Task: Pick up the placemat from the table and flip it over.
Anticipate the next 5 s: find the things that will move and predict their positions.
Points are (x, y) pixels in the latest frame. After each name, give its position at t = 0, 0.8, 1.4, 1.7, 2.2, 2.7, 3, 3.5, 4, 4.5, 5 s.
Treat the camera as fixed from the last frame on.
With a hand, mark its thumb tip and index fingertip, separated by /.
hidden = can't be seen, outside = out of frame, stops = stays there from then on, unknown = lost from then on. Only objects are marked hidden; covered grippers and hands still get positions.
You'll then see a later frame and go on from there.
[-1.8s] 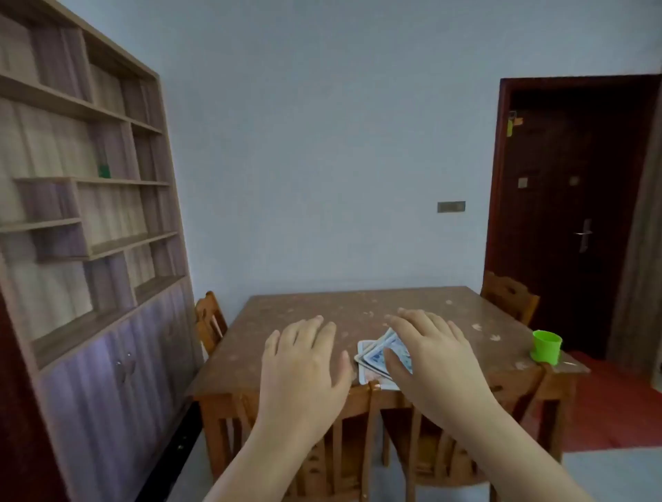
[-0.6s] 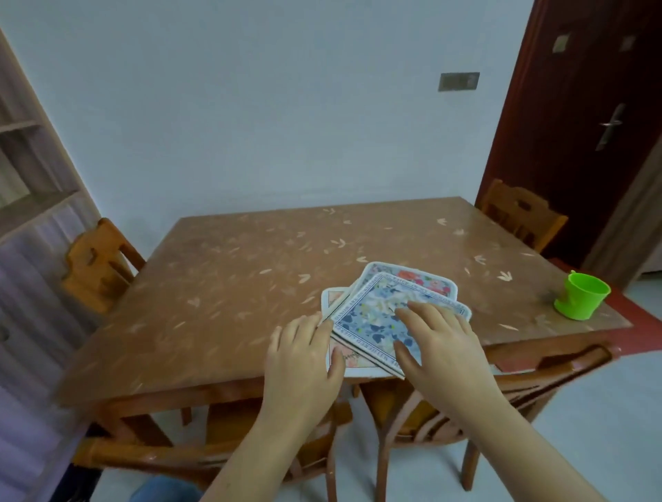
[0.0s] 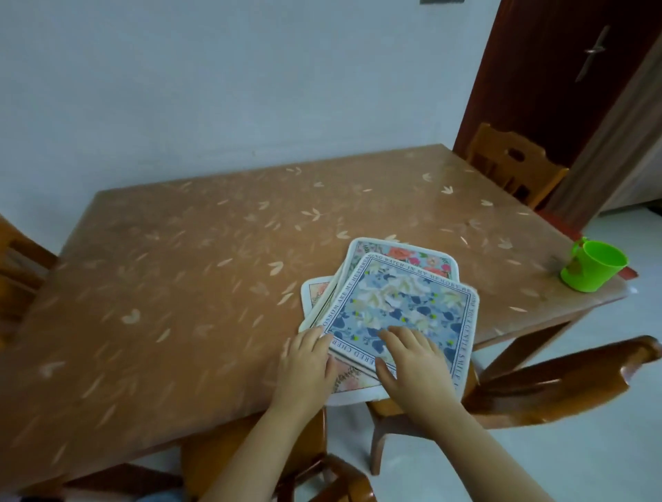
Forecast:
blue placemat with white flowers and lettered border: (400, 315) (400, 315) (400, 315) (403, 307) (394, 301) (277, 304) (202, 316) (172, 329) (173, 328) (168, 325) (185, 322)
left hand: (334, 351)/(333, 325) (347, 353)/(346, 333) (354, 359)/(348, 335) (349, 349)/(350, 339) (339, 323)/(339, 320) (235, 349)/(233, 345) (163, 376)/(159, 373) (137, 408)/(136, 402) (128, 408)/(135, 394) (147, 393)/(145, 388) (161, 391)/(156, 386)
right hand: (375, 358)/(379, 334) (349, 354)/(354, 332) (357, 375)/(360, 346) (360, 352)/(366, 340) (364, 329)/(364, 326) (287, 349)/(287, 346) (233, 362)/(231, 357) (206, 383)/(205, 374) (214, 375)/(212, 370) (178, 384)/(173, 379) (214, 377)/(210, 373)

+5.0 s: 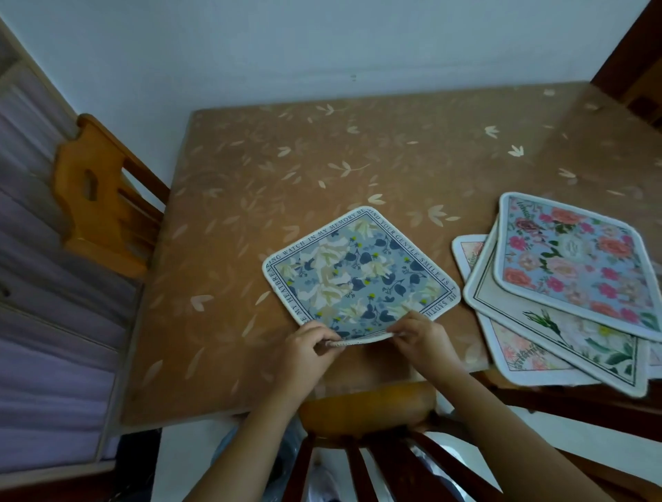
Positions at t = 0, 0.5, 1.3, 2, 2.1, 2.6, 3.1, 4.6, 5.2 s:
blue placemat with white flowers and lettered border: (360, 273) (364, 277) (367, 280) (329, 289) (332, 291) (355, 285) (373, 282) (405, 308) (352, 276)
left hand: (343, 345)/(339, 340) (364, 342)/(361, 335) (336, 329)/(335, 321) (338, 334)/(334, 326) (334, 333)/(331, 326) (343, 310)/(335, 307) (350, 280)/(345, 285) (370, 304)/(379, 302) (294, 257)/(297, 255)
right hand: (392, 337)/(388, 333) (383, 343)/(385, 341) (381, 326)/(381, 326) (348, 325)/(346, 322) (361, 325)/(359, 322) (395, 314)/(392, 311) (421, 287)/(422, 283) (439, 294)/(443, 299) (389, 233)/(385, 232)

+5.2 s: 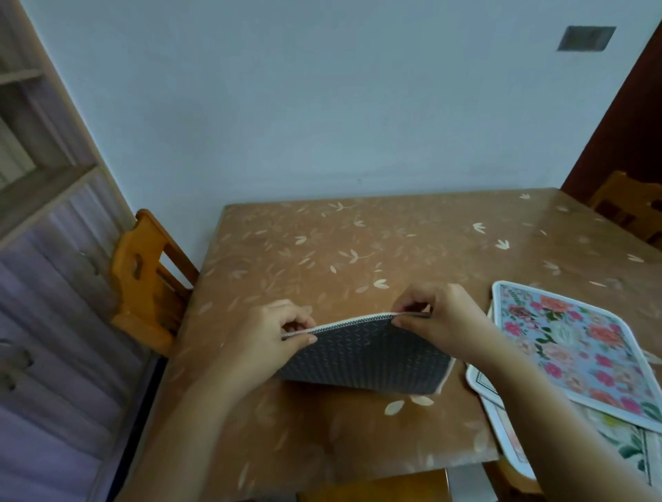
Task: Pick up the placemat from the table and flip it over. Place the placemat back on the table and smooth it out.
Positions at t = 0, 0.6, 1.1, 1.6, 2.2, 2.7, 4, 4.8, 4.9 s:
blue placemat with white flowers and lettered border: (362, 354) (331, 251) (338, 332) (340, 352) (341, 355) (341, 363) stops
left hand: (316, 335)/(320, 334) (315, 211)/(318, 213) (329, 383)/(327, 380) (331, 427)/(330, 423) (327, 432)/(326, 427) (332, 442)/(329, 439) (324, 450)/(321, 446) (328, 429)/(318, 395) (332, 426)/(321, 393)
right hand: (392, 318)/(388, 317) (388, 205)/(392, 203) (384, 377)/(385, 372) (387, 414)/(386, 408) (387, 421)/(389, 418) (389, 431)/(393, 428) (397, 436)/(400, 433) (380, 433)/(382, 401) (368, 428)/(370, 390)

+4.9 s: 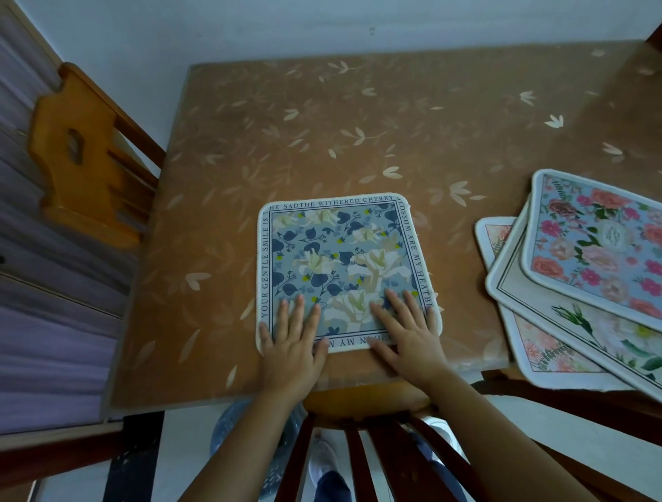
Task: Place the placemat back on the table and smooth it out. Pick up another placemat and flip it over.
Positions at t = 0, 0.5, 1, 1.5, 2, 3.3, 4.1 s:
left hand: (327, 334)/(315, 300) (327, 268)/(318, 241) (314, 223)/(305, 200) (324, 290)/(313, 255) (337, 334)/(324, 295) (368, 362)/(358, 331) outside
right hand: (368, 337)/(372, 298) (336, 271)/(343, 236) (354, 228)/(359, 199) (376, 293)/(380, 256) (360, 330)/(372, 291) (400, 357)/(408, 325) outside

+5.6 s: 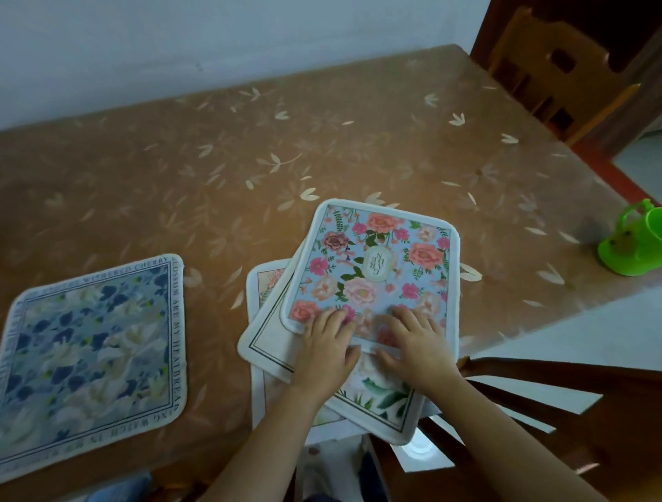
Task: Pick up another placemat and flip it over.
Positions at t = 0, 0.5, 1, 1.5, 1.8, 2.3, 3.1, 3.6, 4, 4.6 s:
placemat with pink roses: (376, 274) (376, 274) (377, 267) (393, 288) (447, 310) (607, 375) outside outside outside outside
left hand: (357, 344)/(355, 316) (369, 348)/(359, 317) (363, 333)/(364, 322) (406, 340)/(405, 331) (465, 351)/(466, 347) outside unknown
right hand: (375, 347)/(380, 314) (376, 366)/(383, 332) (388, 334)/(396, 327) (448, 336)/(451, 331) (515, 363)/(520, 354) outside unknown

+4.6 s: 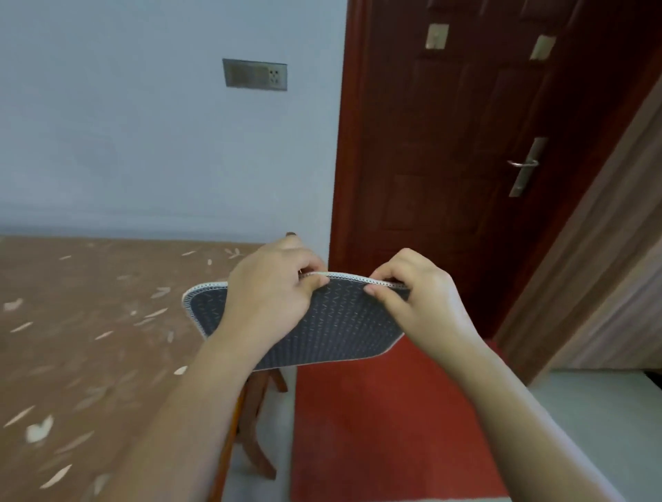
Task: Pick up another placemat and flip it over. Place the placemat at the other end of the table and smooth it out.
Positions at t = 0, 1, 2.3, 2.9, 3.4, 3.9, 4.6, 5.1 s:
placemat with pink roses: (321, 321) (104, 257) (133, 323) (135, 324) (136, 321) (126, 323) (122, 330) (122, 339)
left hand: (326, 271)/(328, 278) (77, 235)/(74, 235) (189, 348)/(181, 344) (189, 342)/(181, 340) (189, 321)/(185, 320) (183, 343)/(175, 339) (176, 361)/(168, 355) (173, 370)/(175, 368)
right hand: (368, 286)/(370, 287) (115, 225)/(117, 226) (195, 315)/(193, 312) (200, 315)/(194, 312) (199, 311)/(193, 308) (191, 314)/(189, 312) (175, 339)/(174, 337) (180, 350)/(174, 349)

